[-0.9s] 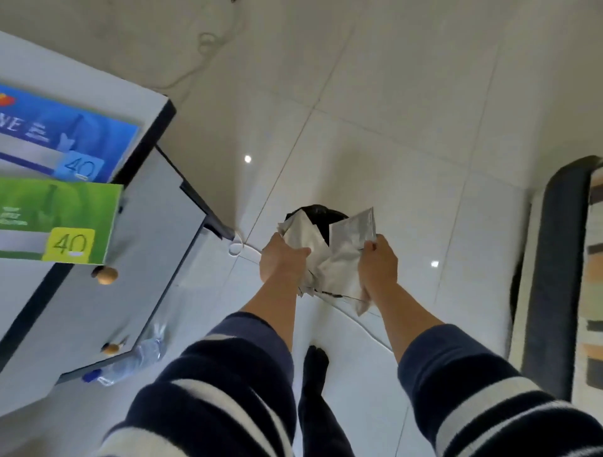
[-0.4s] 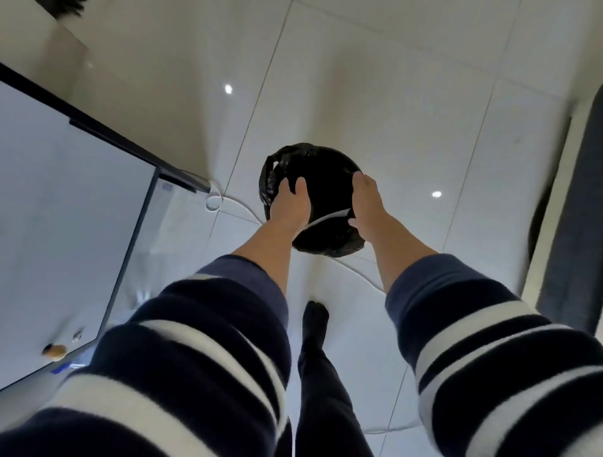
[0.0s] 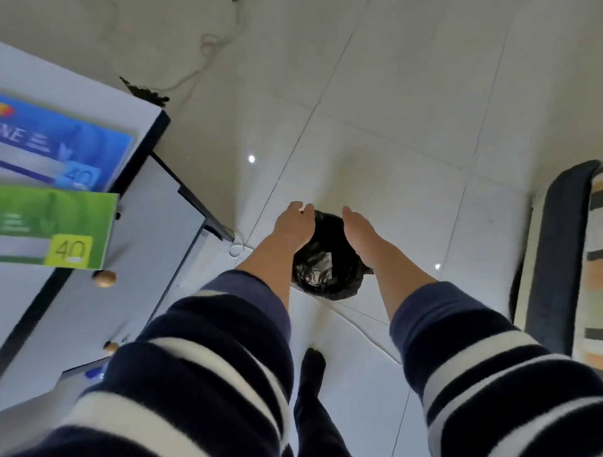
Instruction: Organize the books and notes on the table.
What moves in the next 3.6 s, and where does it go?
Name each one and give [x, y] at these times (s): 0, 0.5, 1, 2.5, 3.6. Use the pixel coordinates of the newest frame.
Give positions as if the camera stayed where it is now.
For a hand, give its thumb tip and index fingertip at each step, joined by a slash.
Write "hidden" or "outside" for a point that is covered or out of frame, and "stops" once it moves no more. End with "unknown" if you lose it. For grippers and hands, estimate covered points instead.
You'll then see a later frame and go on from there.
green Paperline receipt book: [42, 226] [42, 226] [57, 220] [68, 231] outside
blue Paperline receipt book: [42, 144] [42, 144] [42, 144] [51, 168] hidden
left hand: [308, 205]/[304, 208] outside/[11, 122] outside outside outside
right hand: [350, 212]/[347, 222] [91, 105]/[127, 128] outside outside/[31, 103] outside

